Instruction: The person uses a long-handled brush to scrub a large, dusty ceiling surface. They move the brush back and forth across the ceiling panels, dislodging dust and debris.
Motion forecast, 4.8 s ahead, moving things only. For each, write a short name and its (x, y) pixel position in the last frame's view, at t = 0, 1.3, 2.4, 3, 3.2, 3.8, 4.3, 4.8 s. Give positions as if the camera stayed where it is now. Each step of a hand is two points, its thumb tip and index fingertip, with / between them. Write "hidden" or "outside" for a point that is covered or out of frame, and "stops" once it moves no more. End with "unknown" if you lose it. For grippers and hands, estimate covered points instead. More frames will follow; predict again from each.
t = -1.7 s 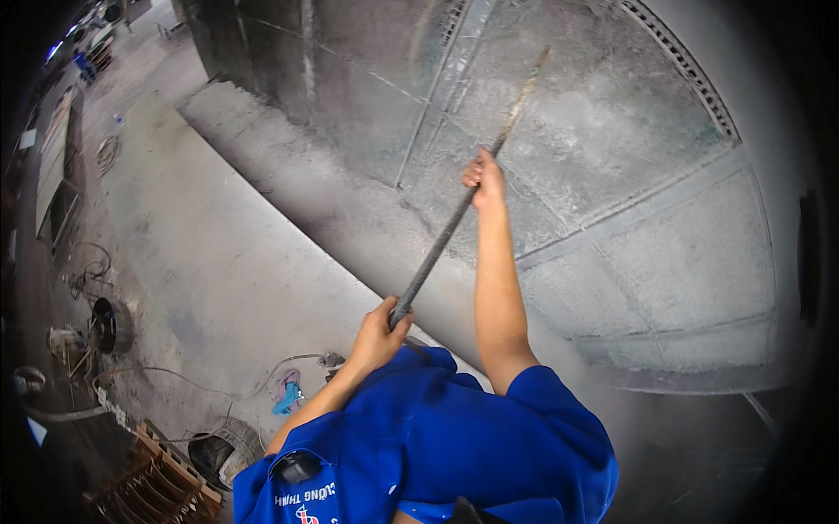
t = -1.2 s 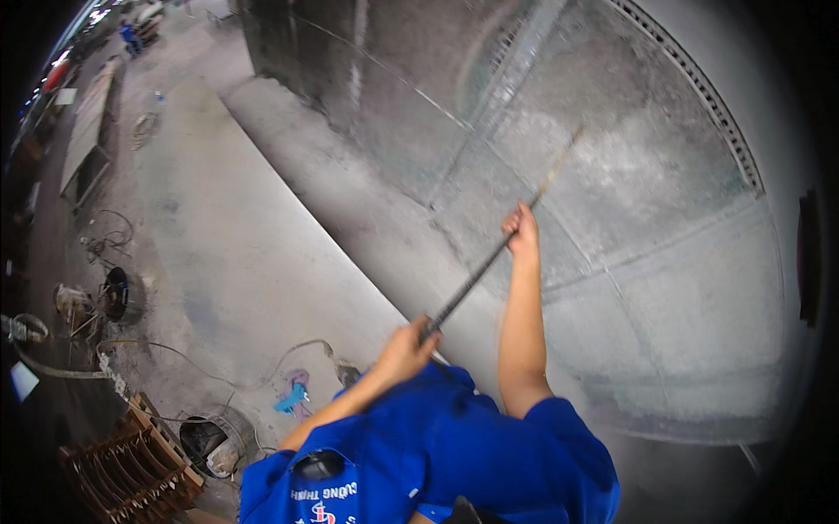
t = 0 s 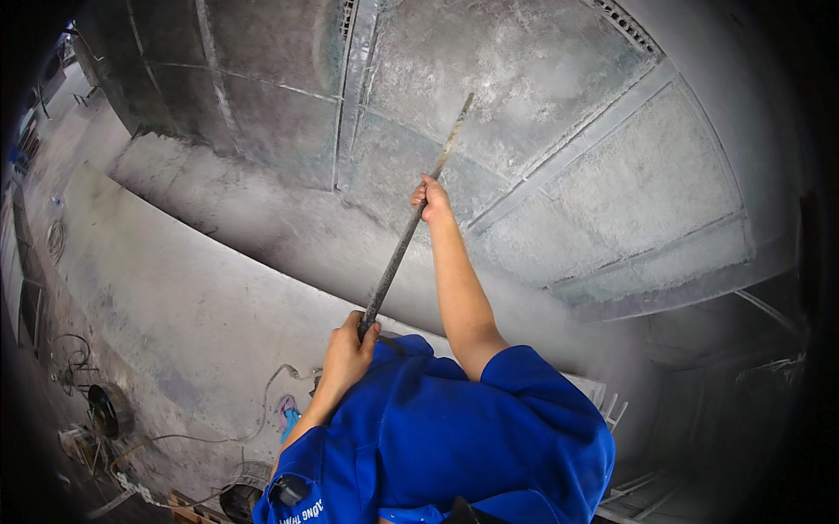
long metal pole tool: (419, 211) (438, 204) (444, 187) (428, 208) (436, 202) (452, 198) (479, 172) (488, 46)
left hand: (376, 326)/(367, 327) (388, 323)/(381, 322) (371, 305)/(366, 301) (361, 315)/(358, 317) (369, 318)/(366, 319) (381, 322)/(378, 325) (394, 307)/(389, 318) (405, 219)/(395, 234)
right hand: (422, 173)/(424, 184) (444, 169)/(444, 179) (415, 197)/(410, 196) (400, 210)/(396, 215) (413, 204)/(409, 212) (423, 206)/(423, 218) (462, 187)/(444, 193) (465, 69)/(474, 55)

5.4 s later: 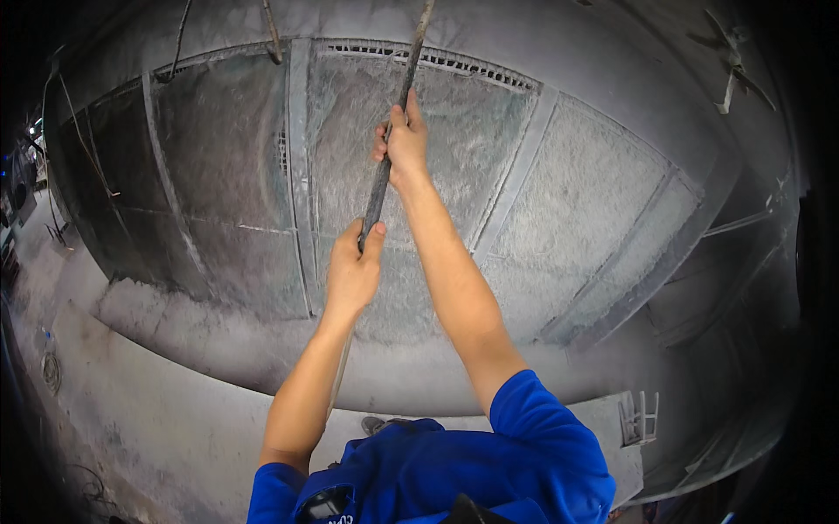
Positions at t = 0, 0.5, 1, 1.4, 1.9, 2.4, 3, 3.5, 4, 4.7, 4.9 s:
long metal pole tool: (397, 118) (427, 105) (539, 138) (606, 166) (650, 168) (630, 216) (513, 337) (546, 303) (545, 301) (519, 304) (515, 301)
left hand: (380, 225)/(378, 248) (409, 210)/(412, 228) (512, 235)/(503, 254) (597, 244)/(587, 260) (642, 223)/(633, 233) (634, 265)/(630, 279) (518, 435)/(512, 445) (552, 402)/(545, 407) (554, 394)/(548, 400) (537, 388)/(532, 396) (533, 381)/(529, 389)
right hand: (395, 108)/(413, 94) (418, 116)/(435, 99) (521, 146)/(532, 130) (589, 165)/(590, 147) (637, 175)/(630, 160) (621, 220)/(620, 210) (493, 312)/(491, 304) (525, 262)/(522, 265) (522, 261)/(524, 270) (495, 285)/(493, 287) (489, 287)/(488, 287)

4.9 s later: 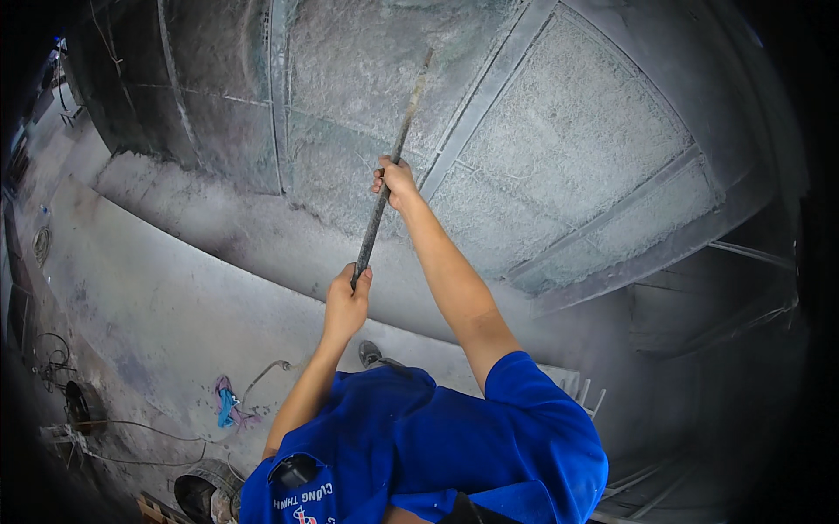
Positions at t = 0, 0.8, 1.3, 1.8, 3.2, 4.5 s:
long metal pole tool: (391, 173) (375, 168) (355, 194) (364, 232) (450, 186) (465, 155)
left hand: (367, 270)/(366, 281) (352, 264)/(351, 274) (346, 274)/(345, 282) (344, 293)/(341, 300) (399, 297)/(395, 288) (403, 290)/(399, 281)
right hand: (380, 158)/(382, 160) (357, 173)/(363, 173) (349, 225)/(348, 226) (400, 292)/(400, 294) (444, 183)/(442, 181) (461, 151)/(476, 144)

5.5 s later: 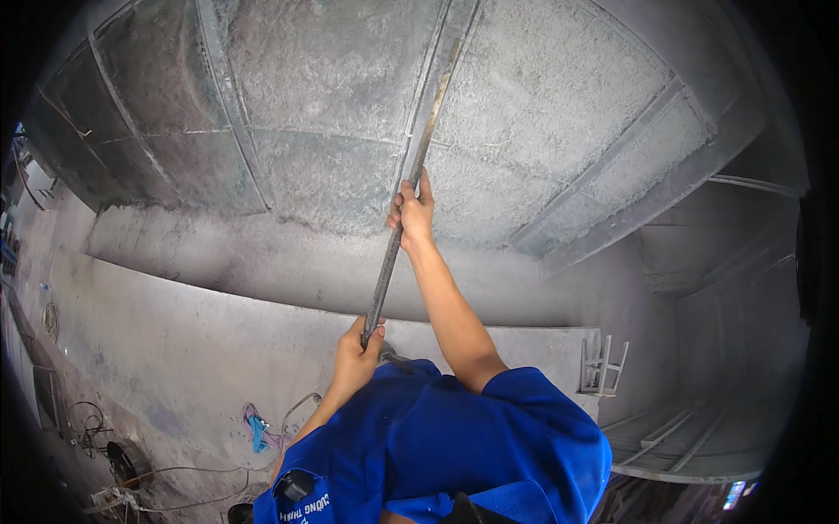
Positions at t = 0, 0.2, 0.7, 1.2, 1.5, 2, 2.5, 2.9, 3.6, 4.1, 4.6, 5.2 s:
long metal pole tool: (416, 173) (412, 180) (401, 211) (399, 224) (403, 238) (401, 241) (402, 246) (408, 241) (446, 238) (481, 248) (509, 233) (530, 212)
left hand: (381, 330)/(382, 326) (387, 337)/(385, 336) (389, 339)/(384, 348) (391, 339)/(385, 351) (392, 337)/(387, 350) (404, 312)/(401, 323) (401, 302)/(397, 311) (403, 309)/(396, 317) (429, 363)/(421, 363) (462, 368)/(453, 354) (512, 339)/(501, 330) (523, 331)/(517, 327)
right hand: (404, 183)/(421, 170) (401, 190)/(418, 178) (392, 214)/(409, 201) (388, 227)/(401, 215) (392, 238)/(402, 229) (395, 259)/(396, 257) (395, 277)/(399, 274) (401, 271)/(404, 271) (436, 216)/(435, 218) (469, 217)/(467, 216) (492, 210)/(489, 209) (513, 191)/(512, 193)

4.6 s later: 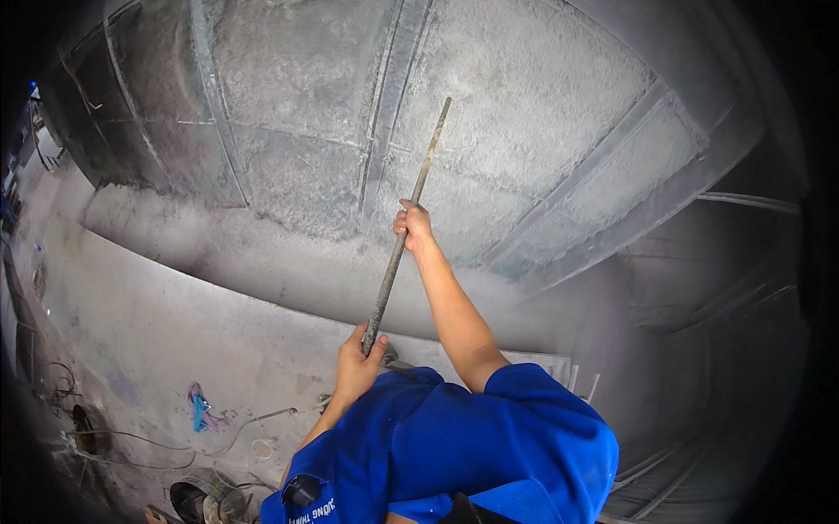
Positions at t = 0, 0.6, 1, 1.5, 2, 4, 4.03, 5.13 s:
long metal pole tool: (406, 223) (428, 199) (428, 190) (429, 172) (444, 161) (546, 193) (544, 192) (516, 227)
left hand: (382, 336)/(376, 325) (398, 330)/(396, 326) (400, 325)/(399, 321) (398, 307)/(395, 297) (407, 297)/(404, 284) (498, 263)/(498, 257) (496, 264)/(496, 258) (473, 290)/(472, 286)
right hand: (403, 202)/(402, 202) (420, 180)/(421, 183) (420, 168)/(421, 170) (425, 140)/(426, 144) (439, 126)/(441, 130) (554, 161)/(550, 159) (552, 163)/(548, 161) (517, 209)/(513, 207)

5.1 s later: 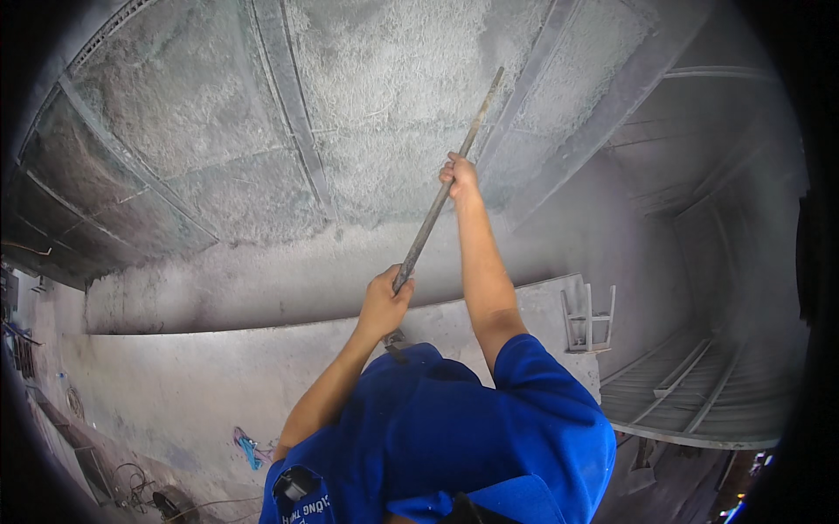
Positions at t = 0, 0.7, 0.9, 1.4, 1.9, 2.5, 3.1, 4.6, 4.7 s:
long metal pole tool: (448, 182) (446, 188) (439, 196) (404, 214) (353, 233) (322, 250) (321, 236) (392, 199) (396, 202)
left hand: (410, 281)/(411, 274) (413, 280)/(413, 276) (409, 285)/(408, 282) (382, 310)/(383, 304) (350, 343)/(350, 335) (333, 358)/(333, 351) (338, 360)/(339, 373) (361, 314)/(350, 330) (364, 314)/(353, 330)
right hand: (450, 156)/(447, 155) (445, 165)/(445, 167) (436, 171)/(437, 173) (400, 191)/(403, 194) (345, 215)/(350, 218) (313, 235)/(318, 236) (308, 229)/(314, 227) (389, 177)/(384, 175) (394, 181)/(390, 177)

